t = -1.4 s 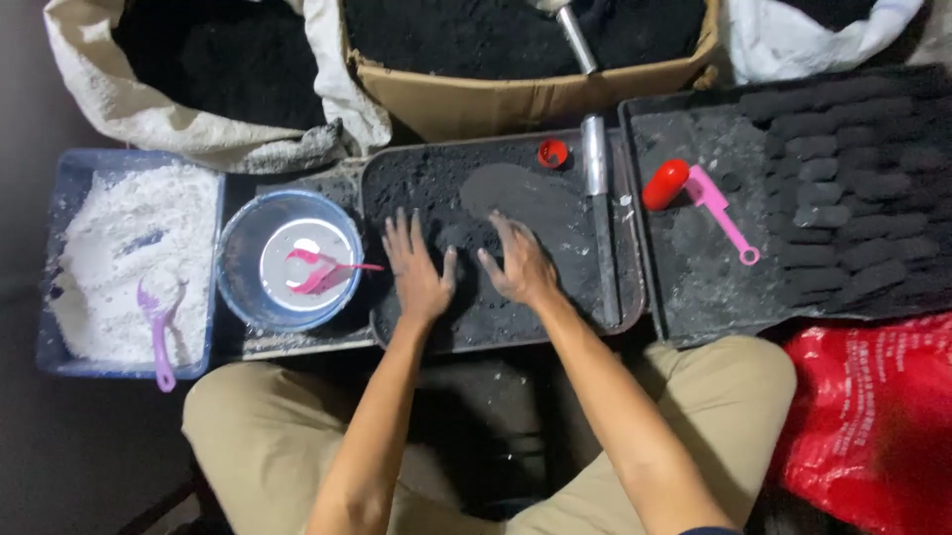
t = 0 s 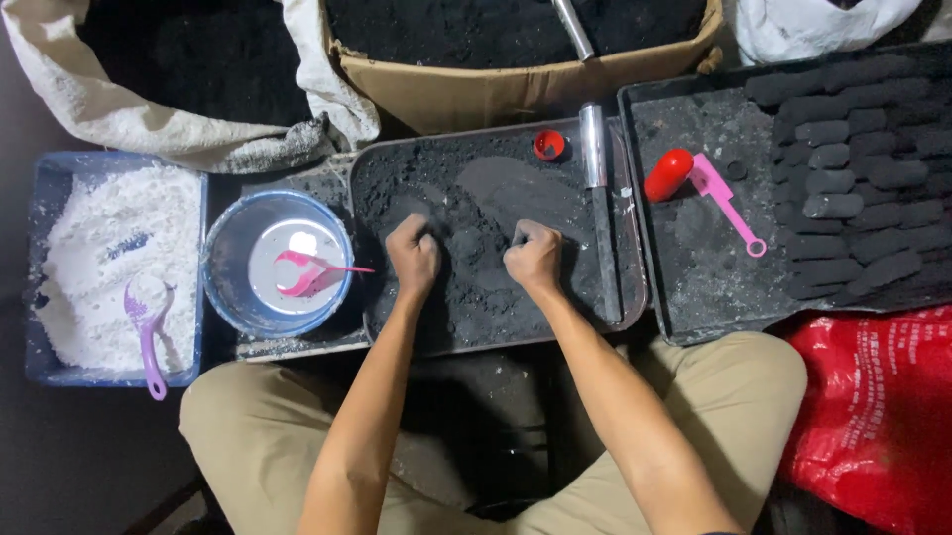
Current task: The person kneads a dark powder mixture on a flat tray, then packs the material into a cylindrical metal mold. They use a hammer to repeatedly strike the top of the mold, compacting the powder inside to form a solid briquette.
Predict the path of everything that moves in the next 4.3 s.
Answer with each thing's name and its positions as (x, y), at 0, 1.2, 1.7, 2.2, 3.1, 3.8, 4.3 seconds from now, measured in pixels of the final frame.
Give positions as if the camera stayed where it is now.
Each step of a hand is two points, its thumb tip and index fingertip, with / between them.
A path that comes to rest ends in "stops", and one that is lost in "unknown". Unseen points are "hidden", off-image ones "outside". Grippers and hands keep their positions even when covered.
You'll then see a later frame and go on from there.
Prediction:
left hand: (427, 240)/(433, 243) (478, 249)/(472, 228) (466, 251)/(463, 222) (468, 253)/(467, 210) (480, 270)/(486, 229) (439, 251)/(442, 215) (435, 259)/(444, 218)
right hand: (525, 245)/(521, 253) (511, 214)/(507, 209) (497, 223)/(494, 214) (497, 224)/(494, 215) (507, 221)/(510, 205) (464, 301)/(475, 221) (473, 275)/(453, 233)

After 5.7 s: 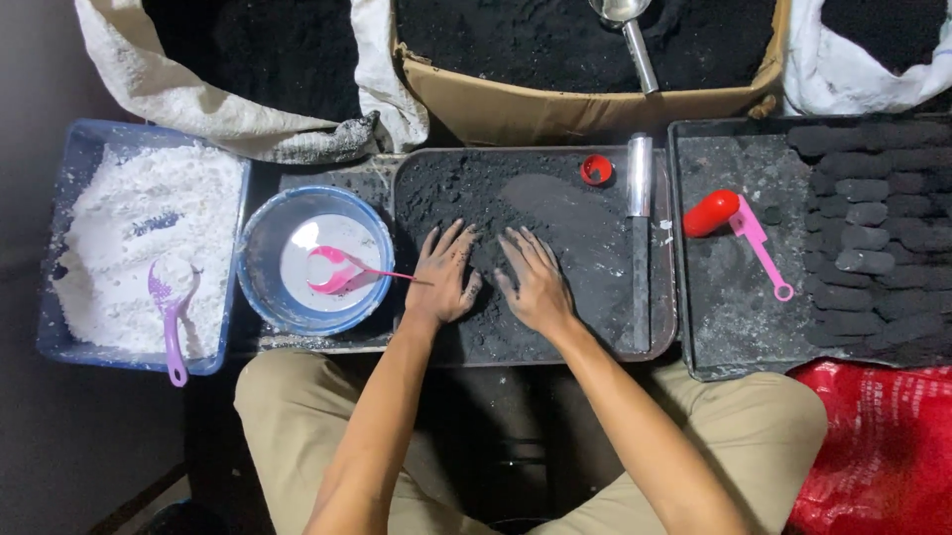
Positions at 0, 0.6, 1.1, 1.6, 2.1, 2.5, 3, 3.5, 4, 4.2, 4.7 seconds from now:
dark powder mixture: (485, 267) (486, 261) (497, 265) (494, 273) (493, 270) (506, 264) (500, 263) (490, 261) (485, 260) (484, 260) (497, 267)
left hand: (479, 276)/(478, 235) (486, 278)/(476, 239) (477, 268)/(474, 240) (470, 269)/(469, 243) (471, 265)/(471, 242) (506, 252)/(501, 233) (491, 256)/(486, 254) (457, 220)/(437, 202) (445, 210)/(437, 214) (448, 216)/(437, 220) (486, 260)/(478, 240)
right hand: (497, 271)/(498, 238) (503, 272)/(494, 233) (527, 278)/(519, 246) (520, 268)/(516, 247) (517, 265)/(515, 243) (518, 265)/(518, 245) (518, 264)/(519, 249) (518, 262)/(522, 243) (516, 259)/(522, 239) stops

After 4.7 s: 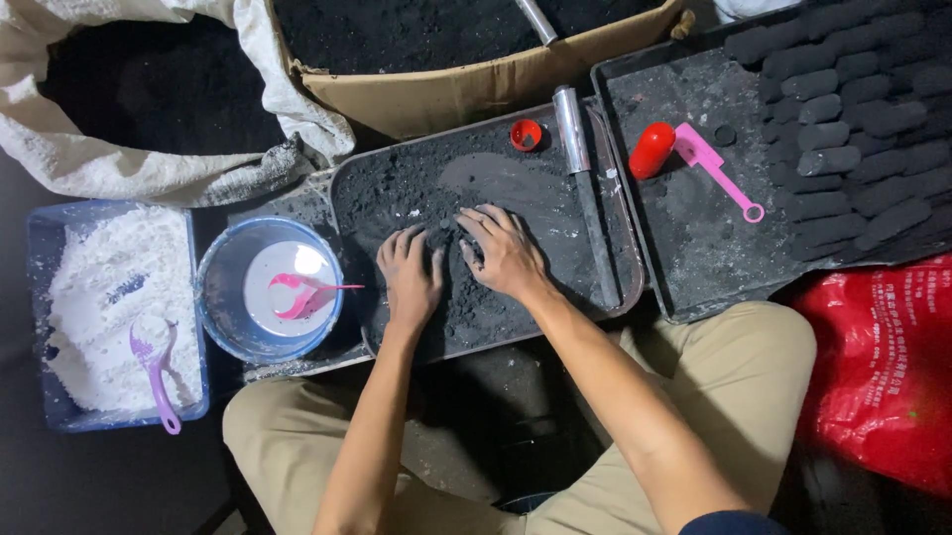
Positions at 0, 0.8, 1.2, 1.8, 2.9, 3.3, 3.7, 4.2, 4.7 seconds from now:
left hand: (439, 251)/(427, 233) (411, 221)/(400, 219) (442, 222)/(413, 194) (438, 250)/(430, 246) (429, 234)/(433, 230) (433, 231)/(433, 245) (429, 236)/(425, 237) (430, 232)/(431, 221) (428, 228)/(425, 231)
right hand: (464, 243)/(458, 220) (466, 243)/(462, 220) (457, 255)/(462, 212) (472, 249)/(469, 234) (449, 302)/(443, 241) (465, 259)/(458, 245) (459, 250)/(452, 223) (436, 235)/(435, 232) (464, 224)/(471, 185)

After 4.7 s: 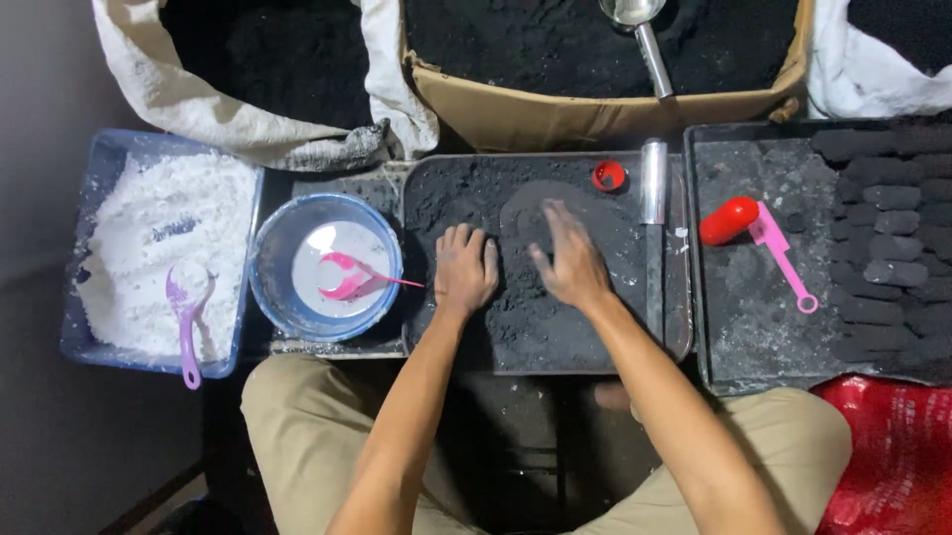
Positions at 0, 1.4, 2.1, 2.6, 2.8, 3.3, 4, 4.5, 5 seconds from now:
left hand: (492, 242)/(485, 244) (490, 241)/(485, 243) (492, 244)/(485, 243) (500, 247)/(505, 225) (505, 253)/(501, 224) (509, 267)/(503, 246) (492, 270)/(485, 242) (492, 255)/(491, 252) (493, 257)/(487, 246)
right hand: (529, 247)/(543, 211) (521, 254)/(516, 231) (518, 252)/(533, 220) (491, 342)/(514, 259) (502, 319)/(500, 246) (507, 291)/(502, 258) (508, 278)/(506, 243) (501, 260)/(503, 244) (509, 273)/(504, 245)

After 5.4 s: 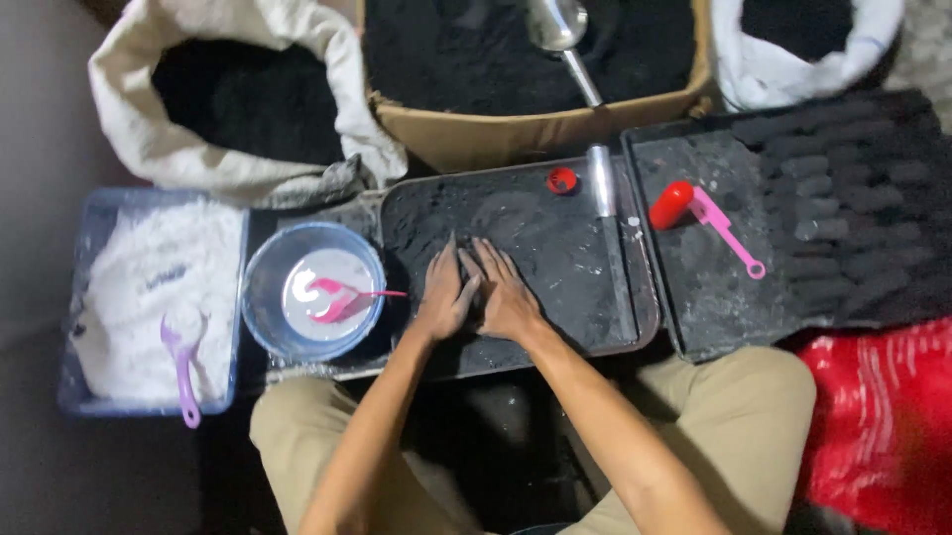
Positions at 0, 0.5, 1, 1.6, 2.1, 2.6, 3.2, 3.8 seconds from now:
dark powder mixture: (472, 285) (468, 285) (489, 287) (500, 282) (488, 285) (477, 293) stops
left hand: (477, 275)/(458, 242) (472, 274)/(466, 256) (506, 301)/(478, 249) (493, 300)/(485, 256) (498, 301)/(462, 256) (482, 304)/(460, 267) (468, 308)/(461, 275) (468, 308)/(458, 278)
right hand: (466, 323)/(464, 252) (480, 281)/(471, 270) (500, 321)/(500, 262) (499, 313)/(509, 276) (502, 317)/(508, 260) (492, 321)/(486, 271) (488, 315)/(486, 273) (487, 308)/(481, 276)

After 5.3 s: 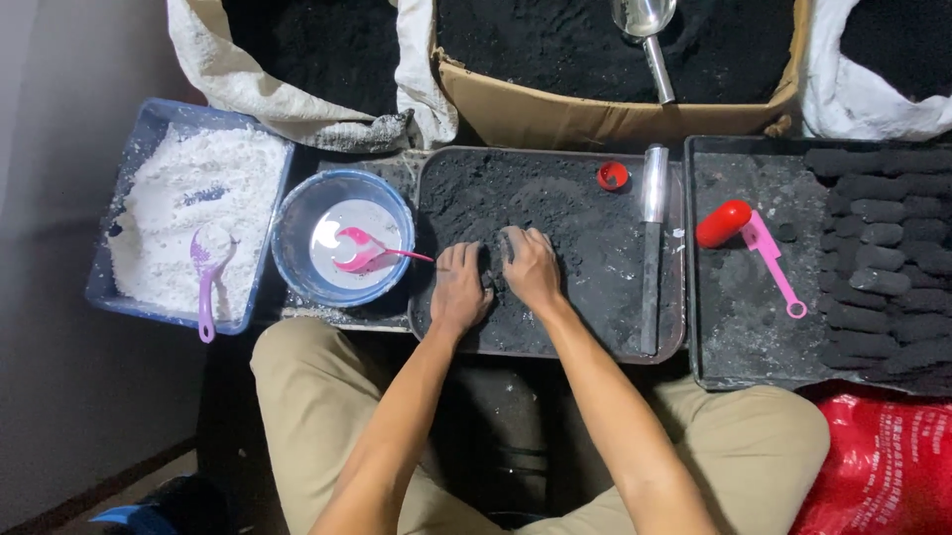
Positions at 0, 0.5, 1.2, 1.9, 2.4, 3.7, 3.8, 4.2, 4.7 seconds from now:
dark powder mixture: (492, 267) (503, 268) (491, 274) (502, 271) (517, 265) (504, 265) stops
left hand: (487, 290)/(477, 247) (484, 289)/(472, 234) (502, 278)/(486, 243) (514, 287)/(487, 242) (515, 282)/(513, 215) (496, 284)/(478, 238) (496, 284)/(484, 238) (490, 282)/(485, 237) (484, 277)/(482, 239)
right hand: (508, 250)/(504, 238) (497, 306)/(522, 229) (501, 273)/(487, 256) (517, 301)/(525, 256) (509, 298)/(533, 264) (512, 302)/(529, 244) (510, 309)/(504, 260) (501, 276)/(493, 250) (505, 262)/(511, 238)

